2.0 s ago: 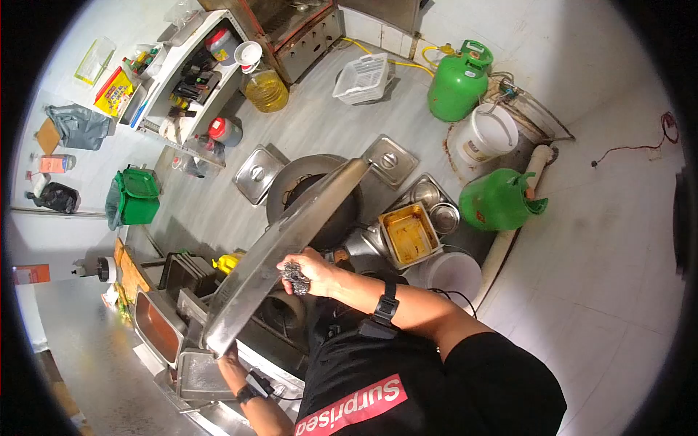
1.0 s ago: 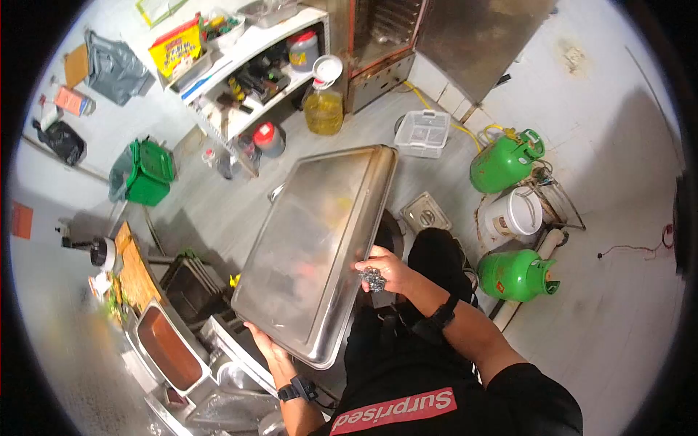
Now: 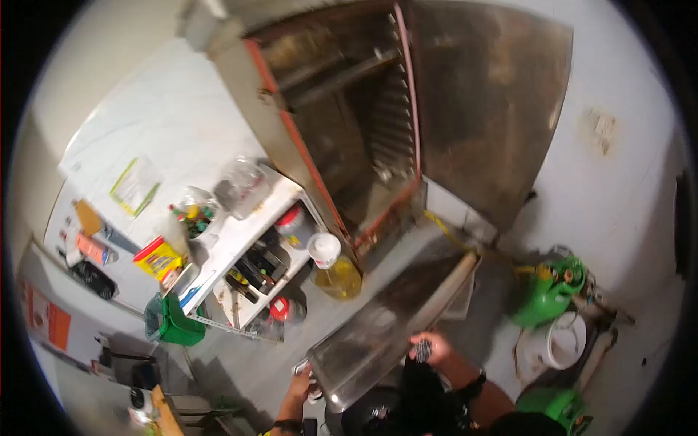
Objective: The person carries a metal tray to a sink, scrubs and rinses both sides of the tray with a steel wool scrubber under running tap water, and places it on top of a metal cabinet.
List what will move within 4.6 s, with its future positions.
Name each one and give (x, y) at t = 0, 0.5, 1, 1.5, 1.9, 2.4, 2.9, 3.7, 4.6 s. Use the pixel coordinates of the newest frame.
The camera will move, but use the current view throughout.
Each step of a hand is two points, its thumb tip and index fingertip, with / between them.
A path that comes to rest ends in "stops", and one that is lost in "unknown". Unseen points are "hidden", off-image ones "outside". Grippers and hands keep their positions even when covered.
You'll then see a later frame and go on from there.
large metal tray: (387, 327) (423, 229) (427, 205) (444, 205) (437, 172) (461, 164) (444, 185) outside outside
steel wool scrubber: (422, 350) (433, 303) (441, 258) hidden hidden hidden hidden (546, 110) outside
left hand: (308, 364)/(311, 366) (407, 268)/(390, 252) (417, 225)/(406, 217) (432, 193)/(413, 191) (435, 179)/(410, 147) (437, 164)/(417, 131) (384, 162)/(375, 152) (333, 253)/(343, 242) (317, 248)/(318, 245)
right hand: (412, 338)/(414, 337) (416, 265)/(421, 267) (437, 263)/(440, 256) (469, 293)/(465, 299) (462, 293)/(457, 294) (472, 306)/(468, 305) (483, 299)/(488, 292) (557, 83)/(547, 81) outside

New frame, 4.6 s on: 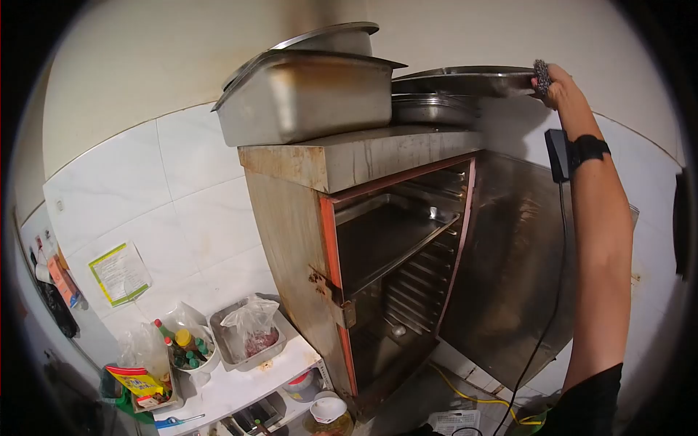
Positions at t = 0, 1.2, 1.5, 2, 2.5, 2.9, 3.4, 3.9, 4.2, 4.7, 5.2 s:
steel wool scrubber: (541, 81) hidden hidden hidden hidden outside hidden hidden hidden hidden hidden
left hand: outside/(341, 434) outside outside outside outside unknown
right hand: (537, 61)/(535, 64) (375, 256)/(378, 263) (358, 341)/(363, 346) (368, 376)/(376, 378) (298, 433)/(308, 429) unknown

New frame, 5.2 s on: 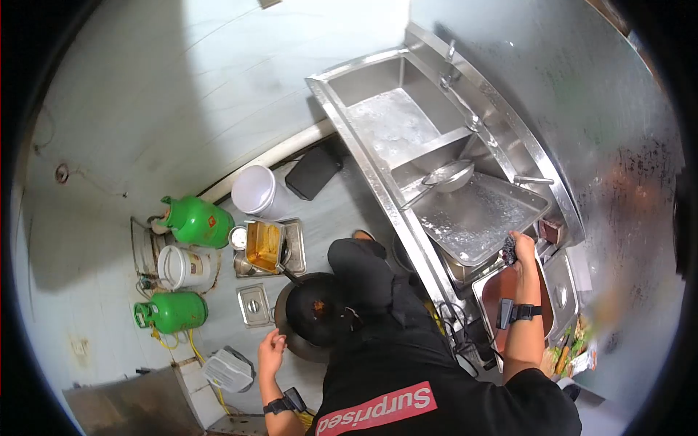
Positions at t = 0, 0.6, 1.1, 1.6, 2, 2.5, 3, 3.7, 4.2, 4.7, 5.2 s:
large metal tray: (480, 218) (466, 204) (471, 187) (467, 151) (472, 140) (470, 105) (439, 137) (386, 93) (367, 85) (377, 89) (391, 91)
steel wool scrubber: (509, 251) (511, 250) (508, 231) (501, 183) (515, 161) (450, 97) (309, 98) (408, 152) (412, 127) hidden hidden
left hand: (281, 339)/(277, 330) (266, 182)/(267, 181) (282, 127)/(286, 125) (320, 97)/(327, 96) (339, 92)/(346, 92) (373, 100)/(381, 104) (410, 129)/(409, 146) (336, 58)/(340, 59) (301, 61)/(302, 60) (317, 60)/(316, 63) (331, 61)/(329, 68)
right hand: (511, 231)/(510, 236) (512, 235)/(511, 238) (510, 217)/(510, 216) (508, 173)/(507, 174) (525, 151)/(525, 154) (487, 92)/(474, 88) (380, 99)/(388, 122) (416, 141)/(419, 146) (414, 124)/(416, 128) (421, 128)/(422, 134) (440, 126)/(442, 134)

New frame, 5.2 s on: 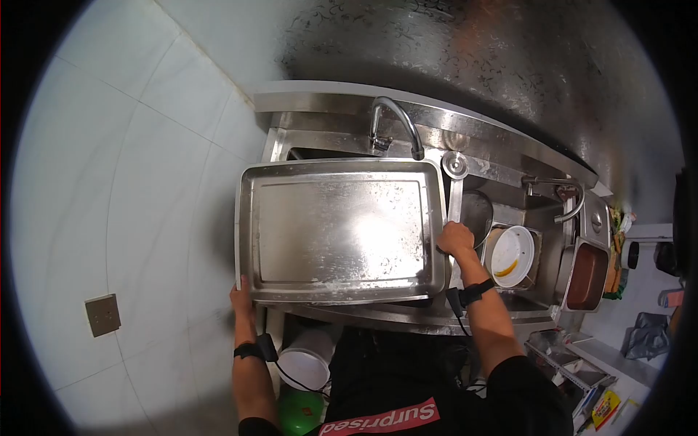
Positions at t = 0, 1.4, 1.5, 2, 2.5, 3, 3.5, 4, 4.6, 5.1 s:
steel wool scrubber: hidden (391, 182) hidden hidden hidden (396, 174) (395, 174) (394, 175) (389, 173) (405, 141)
right hand: (445, 235)/(449, 234) (387, 169)/(388, 170) (383, 166)/(383, 169) (376, 163)/(380, 166) (380, 163)/(380, 165) (379, 162)/(379, 165) (379, 162)/(378, 165) (380, 161)/(378, 165) (382, 157)/(380, 161) (404, 127)/(395, 130)

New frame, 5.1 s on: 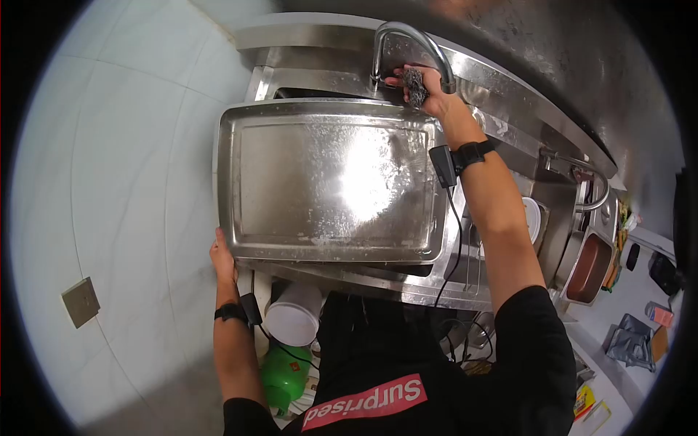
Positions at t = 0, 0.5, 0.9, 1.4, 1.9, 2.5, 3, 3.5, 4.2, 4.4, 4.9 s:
large metal tray: (330, 181) (334, 182) (333, 180) (328, 181) (321, 182) (314, 178) (309, 177) (310, 177) (295, 185) stops
steel wool scrubber: (414, 87) (416, 184) (405, 235) (287, 236) (326, 228) (357, 191) (383, 147) (229, 158) (225, 210) (227, 242) (257, 241)
left hand: (217, 228)/(226, 243) (218, 228)/(232, 236) (218, 225)/(228, 228) (218, 224)/(230, 229) (220, 224)/(231, 227) (218, 225)/(229, 231) (216, 225)/(225, 229) (218, 225)/(226, 227) (213, 226)/(229, 230) (214, 225)/(232, 229) (216, 220)/(226, 223)
right hand: (415, 71)/(404, 73) (414, 187)/(421, 178) (409, 241)/(412, 232) (291, 247)/(287, 239) (332, 234)/(330, 225) (358, 197)/(355, 187) (380, 158)/(381, 145) (239, 179)/(228, 164) (229, 225)/(225, 215) (233, 257)/(230, 250) (257, 255)/(257, 250)

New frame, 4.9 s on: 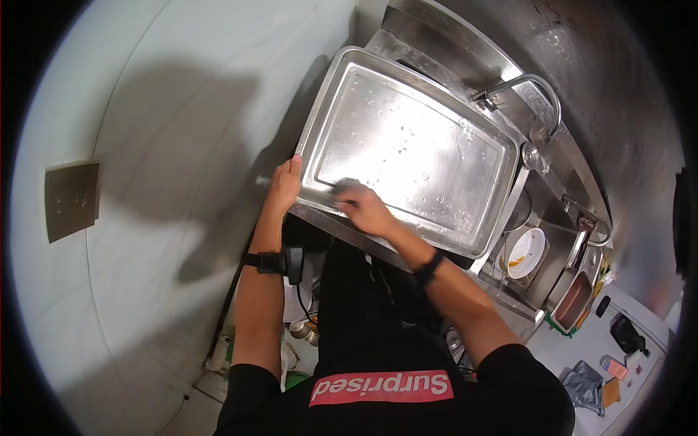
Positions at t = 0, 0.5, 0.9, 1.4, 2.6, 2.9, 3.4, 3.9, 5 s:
large metal tray: (406, 153) (409, 151) (414, 155) (417, 166) (420, 162) (417, 161) (413, 157) (408, 160) (415, 151)
steel wool scrubber: (345, 192) (352, 203) (462, 252) (443, 241) (417, 200) (391, 142) (350, 103) (296, 139) (400, 68)
left hand: (298, 155)/(296, 164) (297, 156)/(294, 166) (298, 154)/(295, 172) (299, 152)/(293, 172) (302, 150)/(296, 173) (299, 154)/(291, 169) (296, 153)/(294, 170) (286, 170)/(296, 177) (301, 163)/(294, 171)
right hand: (341, 207)/(340, 202) (346, 218)/(349, 214) (457, 257)/(456, 253) (441, 253)/(439, 249) (413, 204)/(413, 194) (389, 164)/(387, 147) (350, 122)/(347, 105) (312, 160)/(300, 153) (405, 75)/(401, 64)

